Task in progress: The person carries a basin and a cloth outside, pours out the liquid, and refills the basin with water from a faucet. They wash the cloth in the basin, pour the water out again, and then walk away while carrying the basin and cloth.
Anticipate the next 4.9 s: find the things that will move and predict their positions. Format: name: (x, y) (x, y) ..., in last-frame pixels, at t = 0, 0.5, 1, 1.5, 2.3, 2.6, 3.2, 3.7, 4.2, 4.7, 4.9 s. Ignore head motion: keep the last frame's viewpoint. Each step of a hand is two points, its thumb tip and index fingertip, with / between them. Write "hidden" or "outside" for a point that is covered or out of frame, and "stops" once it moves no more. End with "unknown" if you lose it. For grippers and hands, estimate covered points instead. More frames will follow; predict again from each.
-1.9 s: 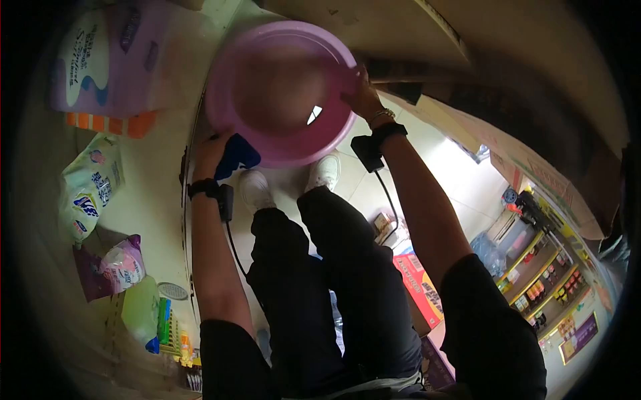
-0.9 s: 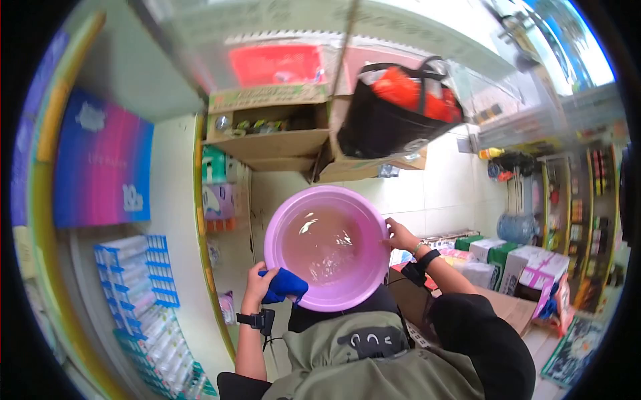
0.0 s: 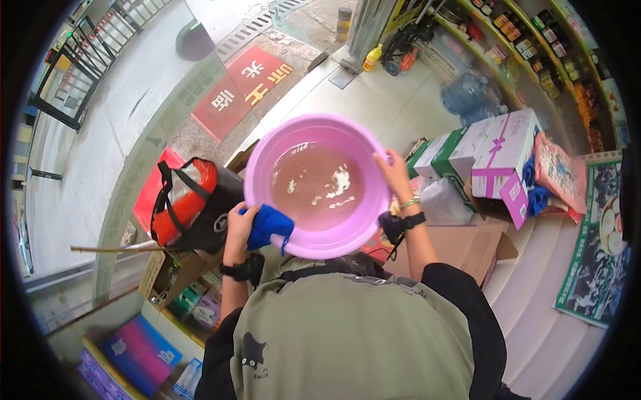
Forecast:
pink plastic basin: (319, 186) (358, 78) (321, 8) outside (154, 25) (129, 44) (91, 77) (68, 103) (57, 114) (49, 126) (47, 131)
blue cloth: (268, 227) (306, 86) (286, 29) (226, 11) (149, 45) (123, 60) (89, 90) (65, 114) (54, 127) (47, 137) (45, 142)
left hand: (257, 207)/(259, 207) (303, 68)/(303, 75) (279, 21)/(279, 25) (214, 9)/(215, 15) (139, 50)/(142, 50) (116, 64)/(118, 64) (84, 94)/(86, 94) (62, 118)/(63, 117) (52, 129)/(53, 128) (45, 139)/(46, 139) (43, 144)/(44, 143)
right hand: (376, 155)/(381, 154) (423, 78)/(424, 81) outside outside (161, 9)/(164, 9) (138, 28)/(140, 28) (95, 62)/(97, 62) (71, 92)/(72, 92) (61, 102)/(63, 101) (52, 114)/(53, 113) (49, 120)/(51, 119)

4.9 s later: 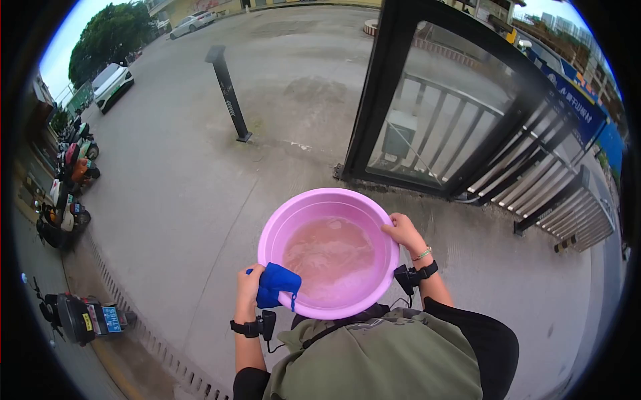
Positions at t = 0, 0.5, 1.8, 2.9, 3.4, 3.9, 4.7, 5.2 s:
pink plastic basin: (329, 253) (285, 125) (286, 66) (286, 63) (286, 60) (281, 61) (292, 29) (307, 22)
blue cloth: (277, 285) (246, 142) (257, 72) (257, 68) (256, 66) (255, 66) (269, 34) (289, 25)
left hand: (263, 267)/(268, 269) (240, 130)/(244, 132) (255, 64)/(259, 67) (256, 61)/(260, 63) (255, 60)/(257, 62) (253, 60)/(255, 62) (268, 30)/(271, 32) (288, 22)/(290, 24)
right hand: (383, 227)/(387, 226) (327, 116)/(332, 118) (314, 63)/(317, 66) (316, 64)/(319, 66) (315, 57)/(319, 59) (311, 58)/(313, 59) (314, 27)/(315, 28) (327, 21)/(328, 22)

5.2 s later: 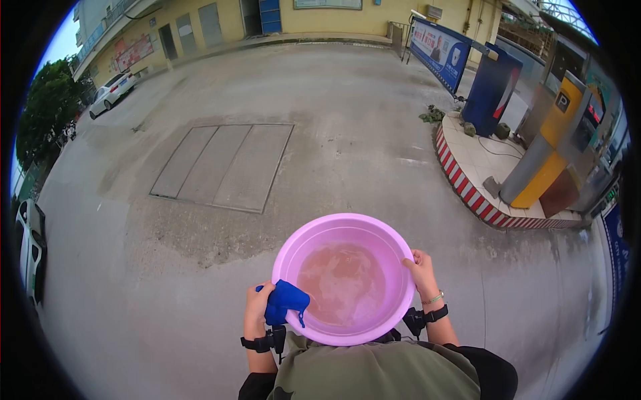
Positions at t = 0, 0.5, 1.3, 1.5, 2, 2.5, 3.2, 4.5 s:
pink plastic basin: (344, 279) (310, 194) (277, 97) (275, 86) (274, 63) (278, 56) (276, 44) (275, 33)
blue cloth: (285, 302) (265, 213) (245, 107) (246, 95) (250, 70) (258, 61) (260, 49) (264, 36)
left hand: (273, 286)/(278, 282) (259, 197)/(260, 198) (241, 100)/(244, 102) (243, 88)/(245, 91) (247, 66)/(249, 68) (256, 58)/(257, 60) (258, 46)/(259, 48) (262, 34)/(263, 35)
right hand: (404, 261)/(403, 256) (358, 185)/(358, 182) (312, 91)/(312, 92) (306, 82)/(307, 82) (299, 58)/(300, 59) (298, 52)/(299, 53) (292, 41)/(292, 42) (287, 32)/(287, 32)

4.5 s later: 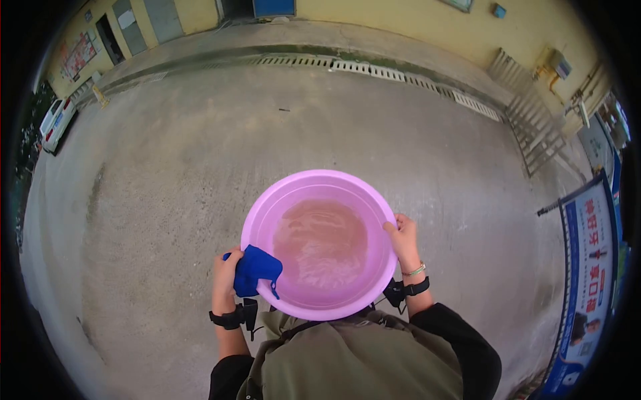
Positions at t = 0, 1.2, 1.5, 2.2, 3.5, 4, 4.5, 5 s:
pink plastic basin: (319, 245) (266, 42) (258, 31) (245, 24) (234, 44) (231, 39) (227, 33) (230, 21)
blue cloth: (256, 270) (238, 55) (235, 40) (229, 30) (224, 53) (230, 49) (229, 40) (229, 30)
left hand: (240, 253)/(248, 250) (232, 50)/(235, 53) (229, 36)/(232, 38) (225, 29)/(227, 30) (221, 54)/(223, 53) (228, 50)/(230, 49) (229, 42)/(231, 41) (229, 31)/(231, 30)
right hand: (387, 224)/(387, 220) (294, 34)/(295, 35) (283, 24)/(284, 25) (262, 19)/(263, 19) (238, 38)/(241, 38) (227, 33)/(228, 33) (218, 27)/(219, 27) (224, 12)/(224, 13)

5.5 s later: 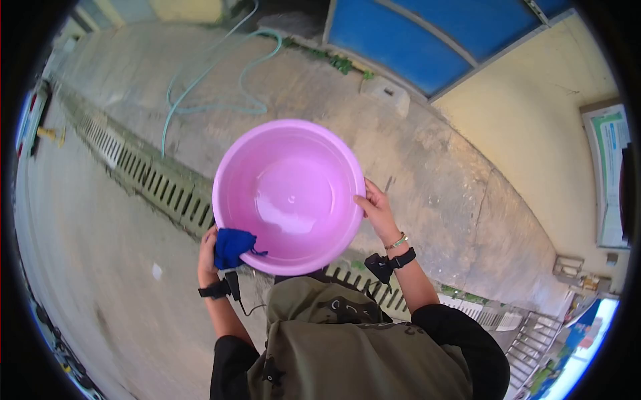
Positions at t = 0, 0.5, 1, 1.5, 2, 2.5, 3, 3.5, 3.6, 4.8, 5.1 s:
pink plastic basin: (289, 197) (368, 51) outside outside outside outside outside outside outside outside outside
blue cloth: (233, 247) (295, 77) outside outside outside outside outside outside stops
left hand: (216, 230)/(228, 225) (288, 58)/(295, 60) outside outside outside outside outside outside stops
right hand: (356, 200)/(358, 179) (435, 73)/(438, 70) outside outside outside outside outside outside outside outside outside

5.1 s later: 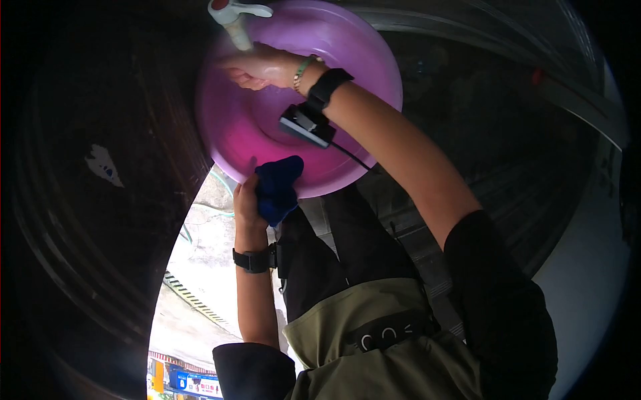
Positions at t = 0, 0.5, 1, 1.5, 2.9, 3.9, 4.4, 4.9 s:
pink plastic basin: (299, 98) (290, 110) (284, 156) (364, 95) (350, 84) (359, 95) (362, 133) (188, 308)
blue cloth: (277, 188) (277, 200) (297, 250) (293, 177) (272, 174) (286, 177) (311, 197) (205, 335)
left hand: (259, 174)/(269, 164) (254, 184)/(258, 174) (275, 245)/(273, 239) (273, 163)/(270, 158) (246, 163)/(231, 148) (263, 162)/(252, 152) (285, 189)/(281, 183) (211, 330)/(202, 321)
right hand: (221, 67)/(238, 72) (355, 67)/(357, 58) (333, 93)/(335, 84) (457, 95)/(449, 79) (431, 83)/(425, 62) (441, 91)/(432, 70) (444, 110)/(433, 83) (161, 296)/(153, 289)

